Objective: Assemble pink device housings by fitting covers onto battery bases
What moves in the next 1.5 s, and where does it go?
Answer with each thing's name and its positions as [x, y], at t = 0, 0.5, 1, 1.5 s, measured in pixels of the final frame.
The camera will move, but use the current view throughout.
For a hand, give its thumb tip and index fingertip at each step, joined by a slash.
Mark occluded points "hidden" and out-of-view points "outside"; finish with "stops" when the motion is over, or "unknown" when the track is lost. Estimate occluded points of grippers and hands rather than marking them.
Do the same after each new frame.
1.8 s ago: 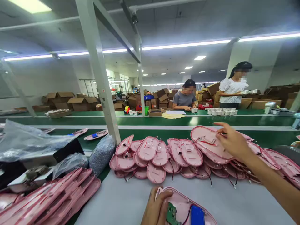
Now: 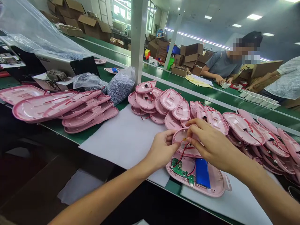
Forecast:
right hand: [191, 138]/[191, 141] [188, 137]/[187, 137] [189, 135]/[195, 130] [185, 135]/[187, 134]

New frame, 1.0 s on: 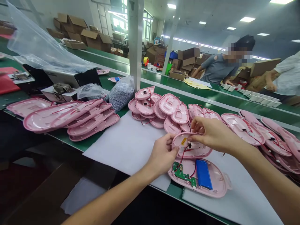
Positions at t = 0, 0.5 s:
left hand: [180, 148]/[182, 139] [184, 143]/[182, 135]
right hand: [188, 137]/[194, 133] [184, 137]/[185, 137]

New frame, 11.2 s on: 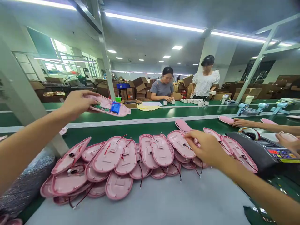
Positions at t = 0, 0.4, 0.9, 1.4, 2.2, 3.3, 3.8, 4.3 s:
pink base with blue battery and circuit board: hidden outside outside outside [175, 221] stops
pink cover with wires: [182, 144] [183, 147] [207, 217] outside [164, 220] hidden hidden [153, 197]
right hand: [187, 141]/[184, 143] [173, 127]/[175, 129] [213, 195]/[211, 185] [206, 213]/[208, 214] [173, 198]/[175, 193] [255, 162]/[251, 165] [282, 157]/[278, 159] [249, 169]/[249, 170]

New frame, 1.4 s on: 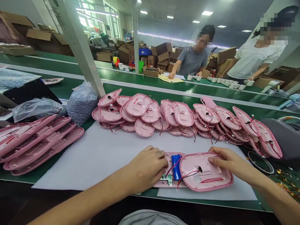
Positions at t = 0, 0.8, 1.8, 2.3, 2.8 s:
pink base with blue battery and circuit board: [171, 170] [178, 161] stops
pink cover with wires: [205, 171] [178, 149] hidden hidden [167, 138]
left hand: [165, 170]/[166, 171] [157, 149]/[161, 149] unknown
right hand: [209, 159]/[209, 162] [189, 138]/[190, 137] [284, 135]/[275, 139] outside [277, 136]/[274, 139]

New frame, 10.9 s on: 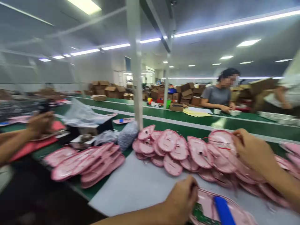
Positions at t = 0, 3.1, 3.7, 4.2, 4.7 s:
pink cover with wires: [224, 149] [220, 179] [209, 185] [212, 186] [207, 188]
small yellow tape strip: hidden [286, 184] [231, 181] [202, 180] hidden
left hand: [198, 192]/[200, 193] [211, 177]/[203, 179] [202, 183]/[207, 178] [202, 184]/[204, 180] [203, 180]/[201, 181]
right hand: [235, 141]/[234, 142] [284, 181]/[284, 188] [206, 180]/[208, 184] [208, 177]/[213, 177] [205, 177]/[206, 174]

